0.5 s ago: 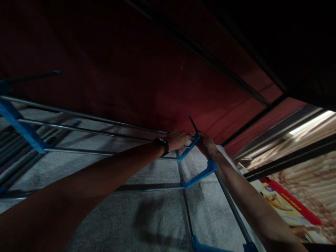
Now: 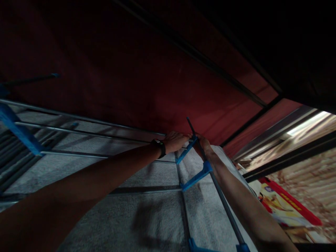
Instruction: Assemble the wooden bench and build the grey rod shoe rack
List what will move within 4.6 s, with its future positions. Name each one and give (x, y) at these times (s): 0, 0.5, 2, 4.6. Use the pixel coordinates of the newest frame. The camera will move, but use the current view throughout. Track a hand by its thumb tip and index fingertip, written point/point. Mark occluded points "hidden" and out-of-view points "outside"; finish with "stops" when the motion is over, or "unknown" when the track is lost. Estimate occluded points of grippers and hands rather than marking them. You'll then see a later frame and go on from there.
grey rod shoe rack with blue connectors: (126, 189) (126, 189) (114, 191) (110, 200)
left hand: (185, 142)/(191, 140) (185, 142)/(190, 139) (151, 165)/(155, 165) (142, 163)/(145, 160)
right hand: (193, 133)/(191, 134) (192, 134)/(193, 134) (178, 165)/(180, 162) (172, 159)/(172, 161)

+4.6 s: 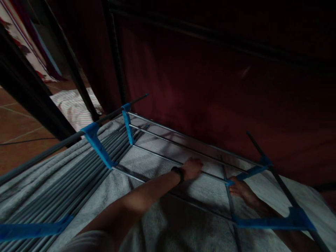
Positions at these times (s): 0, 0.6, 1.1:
left hand: (199, 171)/(201, 169) (132, 150)/(119, 140) (133, 152)/(131, 142)
right hand: (231, 178)/(229, 180) (245, 191)/(243, 189) (246, 205)/(231, 200)

